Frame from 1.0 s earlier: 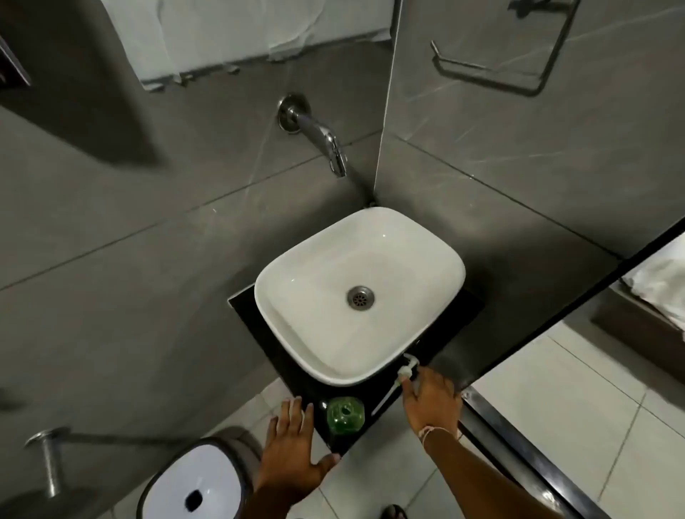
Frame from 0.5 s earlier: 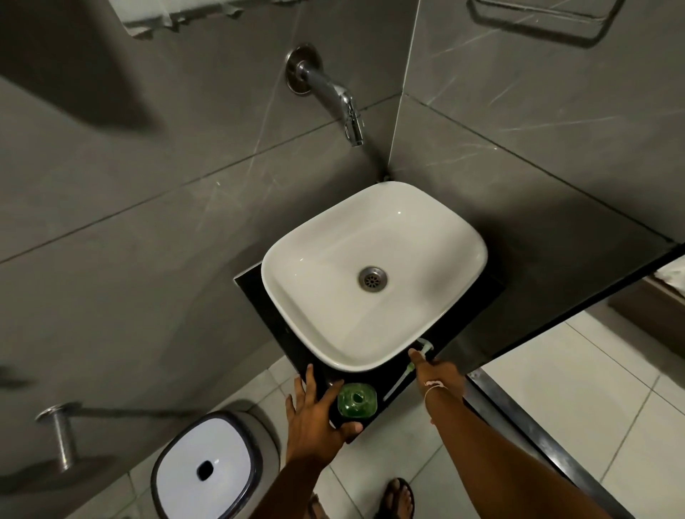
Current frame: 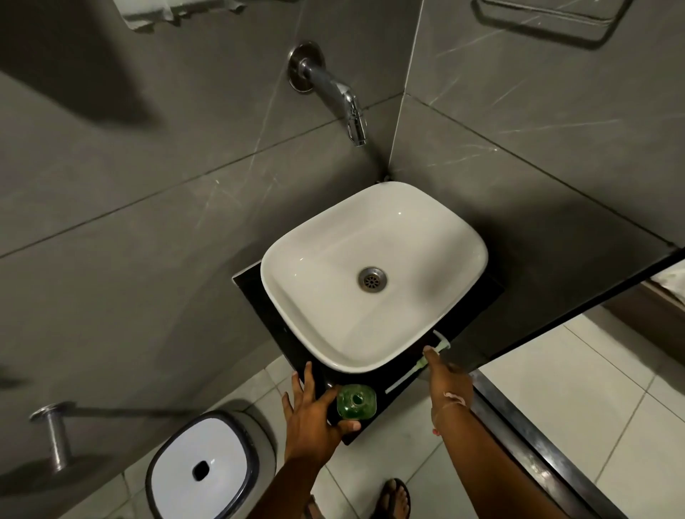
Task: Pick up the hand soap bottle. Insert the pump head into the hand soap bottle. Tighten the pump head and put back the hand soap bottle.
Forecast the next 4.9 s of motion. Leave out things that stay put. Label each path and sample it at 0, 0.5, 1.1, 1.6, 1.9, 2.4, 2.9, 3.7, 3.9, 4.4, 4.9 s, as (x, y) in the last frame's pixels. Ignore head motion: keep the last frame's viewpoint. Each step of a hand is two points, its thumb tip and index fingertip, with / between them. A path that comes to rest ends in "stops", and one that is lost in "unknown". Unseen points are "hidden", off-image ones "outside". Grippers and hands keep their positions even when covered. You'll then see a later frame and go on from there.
white soap pump head with tube: (424, 361) (394, 363) (367, 377) (354, 399) (355, 399) (359, 395) (361, 399) (357, 396) stops
left hand: (363, 423)/(344, 387) (359, 425)/(344, 385) (357, 424)/(343, 383) (355, 420)/(341, 384) (355, 422)/(341, 384) (356, 420)/(341, 382) (352, 420)/(341, 385) (352, 420)/(340, 383) (349, 418)/(340, 384) (350, 420)/(340, 388) (357, 420)/(339, 385)
right hand: (427, 346)/(429, 374) (386, 368)/(400, 361) (360, 386)/(375, 369) (348, 413)/(368, 384) (348, 407)/(358, 391) (341, 406)/(360, 391) (336, 407)/(362, 397) (339, 407)/(354, 395) (335, 405)/(353, 389) (338, 406)/(356, 393) (355, 405)/(349, 380)

